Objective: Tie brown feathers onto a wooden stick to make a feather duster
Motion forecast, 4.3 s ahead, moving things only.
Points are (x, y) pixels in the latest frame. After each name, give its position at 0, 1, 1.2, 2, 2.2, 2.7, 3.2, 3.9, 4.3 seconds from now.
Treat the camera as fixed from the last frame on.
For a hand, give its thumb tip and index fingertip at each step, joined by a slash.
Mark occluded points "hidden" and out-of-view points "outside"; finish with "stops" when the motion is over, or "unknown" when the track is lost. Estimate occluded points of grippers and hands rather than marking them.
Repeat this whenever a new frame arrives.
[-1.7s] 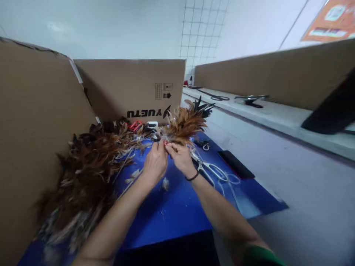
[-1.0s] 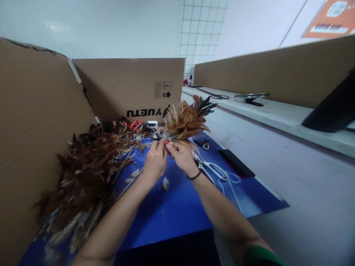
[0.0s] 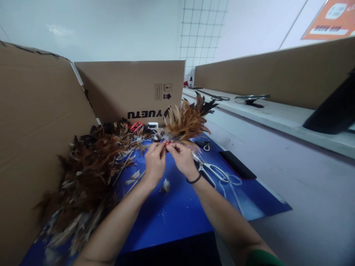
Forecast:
brown feather duster on wooden stick: (179, 129) (180, 130) (180, 129) (173, 127) (173, 125) (170, 127) (169, 128) (170, 130) (168, 132)
left hand: (165, 147)/(169, 143) (168, 149)/(171, 144) (168, 146)/(166, 143) (164, 146)/(168, 145) (165, 146)/(167, 144) (167, 145)/(167, 147) (167, 146)/(164, 148) (165, 148)/(165, 150) (165, 149)/(163, 153)

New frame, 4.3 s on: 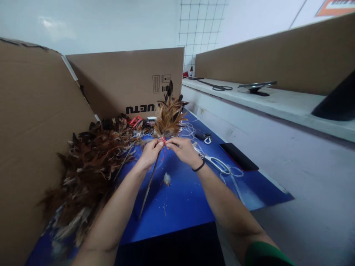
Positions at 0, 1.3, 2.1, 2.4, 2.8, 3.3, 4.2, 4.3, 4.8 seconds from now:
brown feather duster on wooden stick: (166, 126) (165, 128) (170, 126) (171, 125) (169, 125) (169, 125) (163, 138) (156, 139) (154, 146)
right hand: (167, 144)/(164, 145) (166, 145)/(167, 145) (166, 144)/(167, 144) (166, 143)/(167, 143) (166, 143)/(167, 143) (165, 143)/(166, 144) (169, 156)/(167, 155) (168, 158)/(166, 158) (165, 164)/(164, 163)

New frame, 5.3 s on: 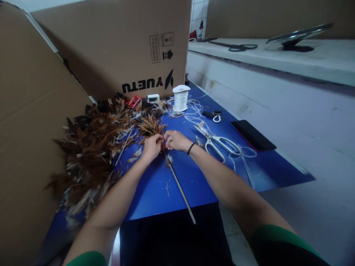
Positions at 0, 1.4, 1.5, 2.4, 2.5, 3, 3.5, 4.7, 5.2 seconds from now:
left hand: (163, 141)/(166, 141) (163, 144)/(166, 144) (163, 145)/(165, 144) (164, 142)/(161, 141) (164, 142)/(161, 142) (162, 143)/(160, 143) (160, 144)/(160, 143) (161, 143)/(157, 143) (159, 144)/(159, 145)
right hand: (169, 146)/(164, 142) (170, 140)/(167, 133) (170, 139)/(167, 132) (166, 140)/(161, 141) (166, 140)/(161, 141) (164, 142)/(162, 143) (163, 142)/(162, 143) (163, 141)/(159, 139) (164, 141)/(160, 139)

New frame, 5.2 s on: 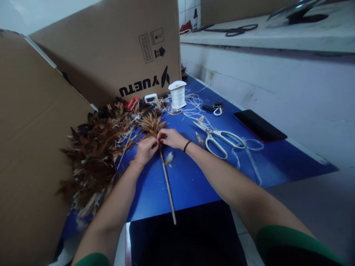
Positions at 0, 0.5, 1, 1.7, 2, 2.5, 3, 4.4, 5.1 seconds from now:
left hand: (158, 144)/(158, 145) (160, 146)/(163, 145) (158, 142)/(157, 141) (157, 141)/(156, 139) stops

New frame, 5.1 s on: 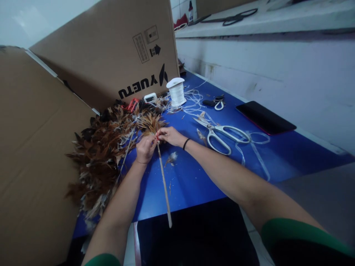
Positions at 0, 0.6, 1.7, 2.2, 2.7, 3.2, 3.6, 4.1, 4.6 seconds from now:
right hand: (159, 138)/(157, 138) (159, 137)/(157, 138) (160, 139)/(158, 139) (162, 138)/(160, 139) (166, 138)/(164, 138) (166, 140)/(165, 139) (168, 138)/(165, 137) (163, 136)/(162, 136) (154, 135)/(159, 138)

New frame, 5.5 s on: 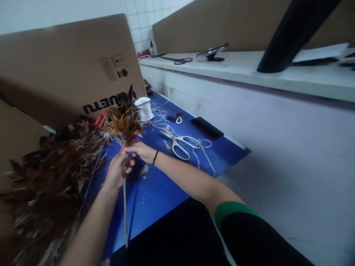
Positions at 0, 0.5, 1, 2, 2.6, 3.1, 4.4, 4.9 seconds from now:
brown feather duster on wooden stick: (125, 133) (125, 134) (107, 139) (90, 140) (83, 145) (84, 146) (80, 145) (90, 142)
red ribbon: (100, 120) (100, 120) (100, 120) (100, 120) (100, 120) (98, 121) hidden (134, 142)
left hand: (128, 151)/(131, 151) (128, 151)/(131, 154) (115, 150)/(120, 155) (100, 151)/(106, 155) (95, 154)/(101, 156) (95, 152)/(102, 155) (93, 153)/(101, 154) (101, 151)/(108, 153)
right hand: (124, 150)/(124, 150) (123, 150)/(126, 154) (128, 145)/(130, 147) (116, 150)/(116, 153) (108, 128)/(105, 130) (102, 124)/(101, 126) unknown

